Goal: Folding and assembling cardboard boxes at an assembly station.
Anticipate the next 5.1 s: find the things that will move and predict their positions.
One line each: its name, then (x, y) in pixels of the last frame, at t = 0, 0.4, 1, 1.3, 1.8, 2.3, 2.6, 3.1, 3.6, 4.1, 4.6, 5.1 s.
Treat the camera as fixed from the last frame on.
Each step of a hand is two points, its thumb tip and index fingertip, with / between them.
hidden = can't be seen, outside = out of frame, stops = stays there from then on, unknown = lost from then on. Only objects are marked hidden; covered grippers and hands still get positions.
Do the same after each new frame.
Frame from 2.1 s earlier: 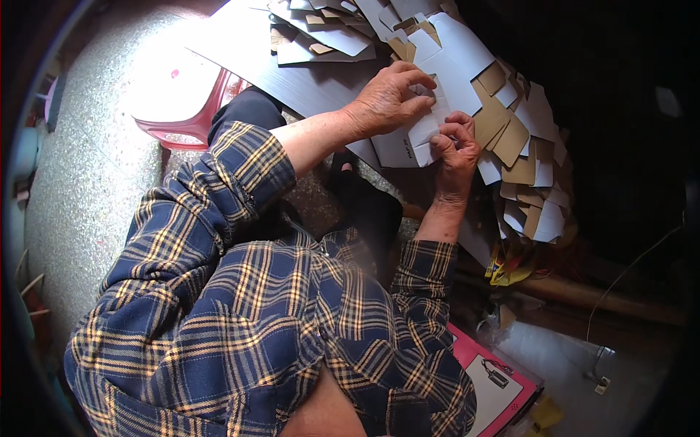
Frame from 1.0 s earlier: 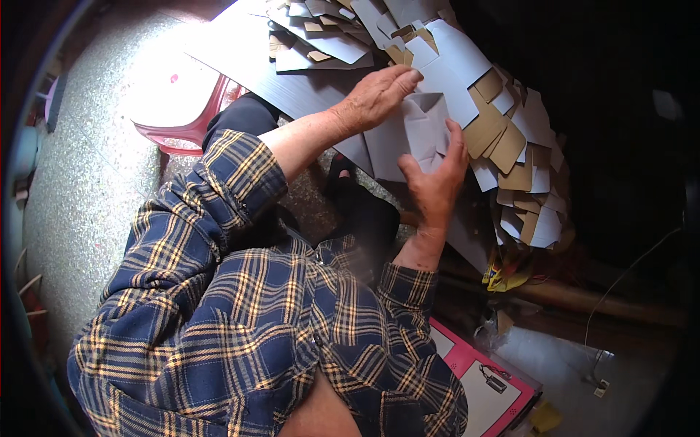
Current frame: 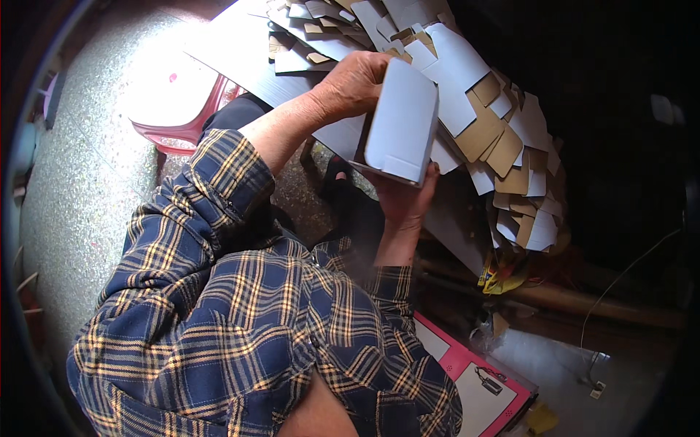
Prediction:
white cardboard box: (396, 122) (392, 119) (386, 123) (379, 121) (379, 122) (373, 122) (375, 122) (388, 124) stops
left hand: (408, 95)/(415, 80) (380, 78)/(389, 70) (366, 89)/(398, 61) (362, 96)/(393, 63) (363, 91)/(390, 64) (372, 93)/(383, 62) (379, 100)/(386, 63) (365, 154)/(401, 71) (365, 155)/(399, 71) (368, 156)/(401, 70) stops
right hand: (437, 164)/(409, 138) (422, 152)/(412, 136) (370, 164)/(423, 140) (368, 162)/(416, 133) (356, 164)/(401, 136) (354, 163)/(385, 138) (358, 168)/(376, 141) (382, 167)/(387, 141) stops

